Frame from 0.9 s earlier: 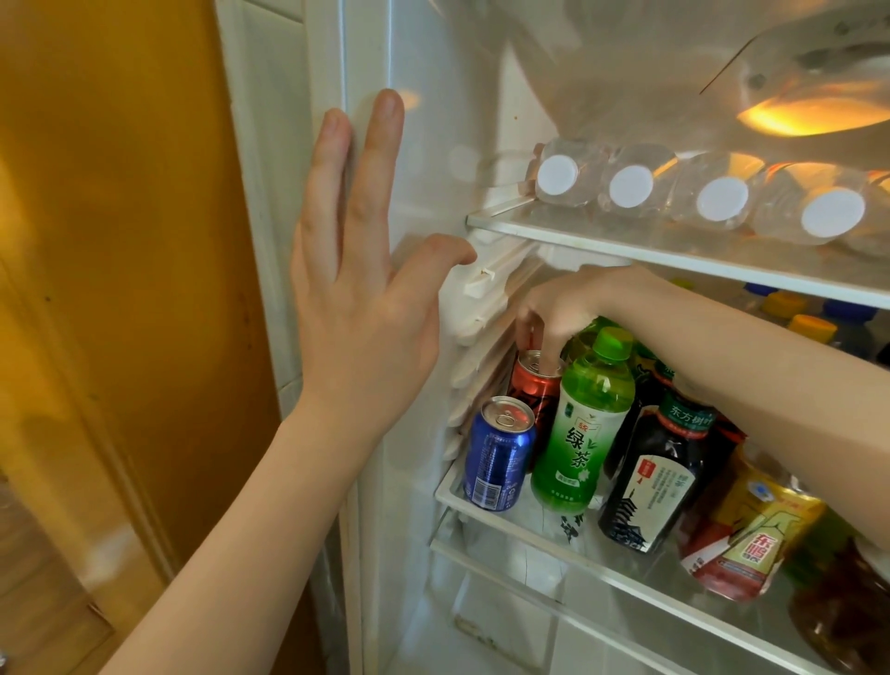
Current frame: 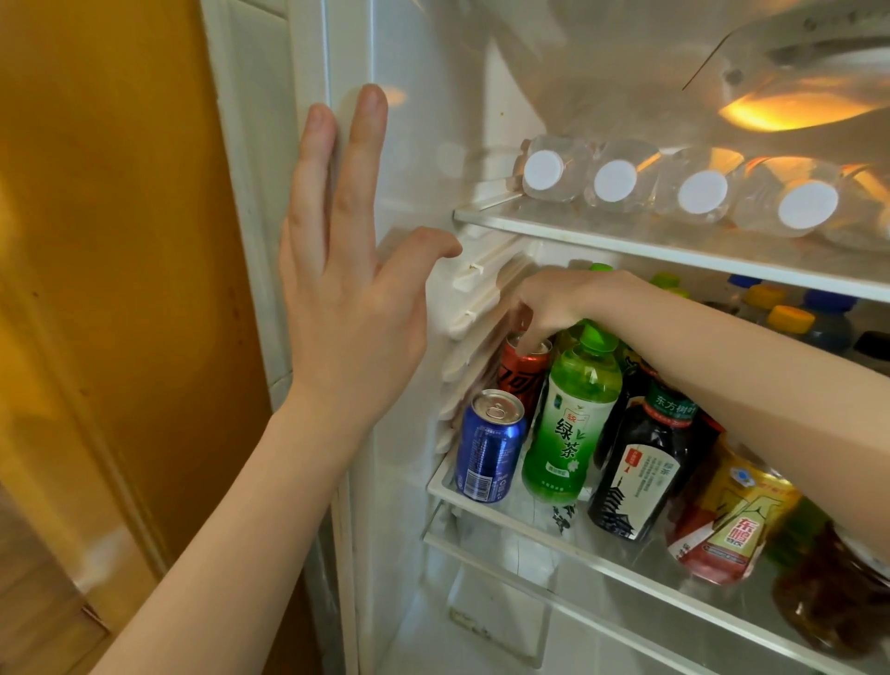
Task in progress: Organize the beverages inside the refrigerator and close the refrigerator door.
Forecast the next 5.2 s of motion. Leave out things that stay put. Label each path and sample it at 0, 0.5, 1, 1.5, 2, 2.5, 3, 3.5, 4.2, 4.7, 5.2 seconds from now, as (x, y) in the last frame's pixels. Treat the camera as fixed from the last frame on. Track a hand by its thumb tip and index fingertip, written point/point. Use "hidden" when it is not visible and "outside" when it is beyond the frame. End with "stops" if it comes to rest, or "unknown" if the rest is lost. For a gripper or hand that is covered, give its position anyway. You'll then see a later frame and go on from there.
blue Pepsi can: (489, 445) (489, 445) (494, 437) (493, 435) (496, 436) (498, 440) (494, 427) stops
left hand: (406, 208)/(428, 232) (417, 216)/(431, 243) (508, 458)/(494, 406) (504, 471)/(470, 396) (512, 474)/(476, 402) (522, 484)/(480, 417) (514, 466)/(467, 414) (511, 457)/(475, 423) (504, 472)/(479, 429) (555, 527)/(541, 491) (558, 635)/(565, 626)
right hand: (512, 354)/(517, 335) (532, 353)/(500, 331) (518, 356)/(496, 329) (531, 354)/(496, 332) (522, 354)/(494, 327) (538, 318)/(529, 291) (687, 434)/(685, 414) (675, 592)/(673, 572) (668, 638)/(668, 587) outside outside

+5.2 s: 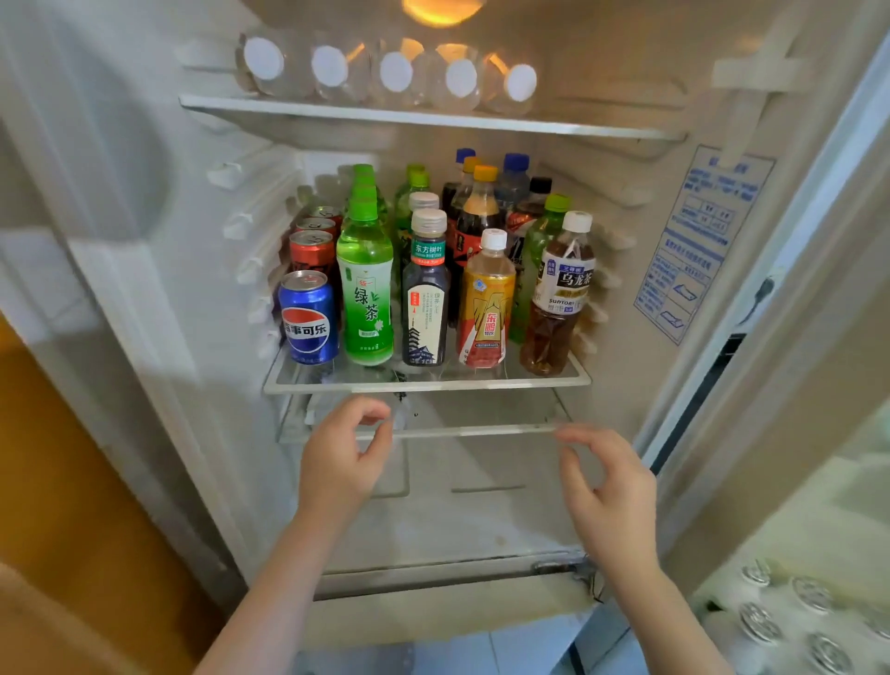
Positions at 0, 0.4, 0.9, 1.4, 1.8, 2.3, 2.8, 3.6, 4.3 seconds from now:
white upper refrigerator door: (814, 501) (814, 501) (814, 501) outside outside hidden hidden outside (483, 271)
left hand: (388, 424)/(392, 418) (447, 528)/(456, 523) outside outside outside unknown
right hand: (567, 447)/(553, 435) outside outside outside outside unknown

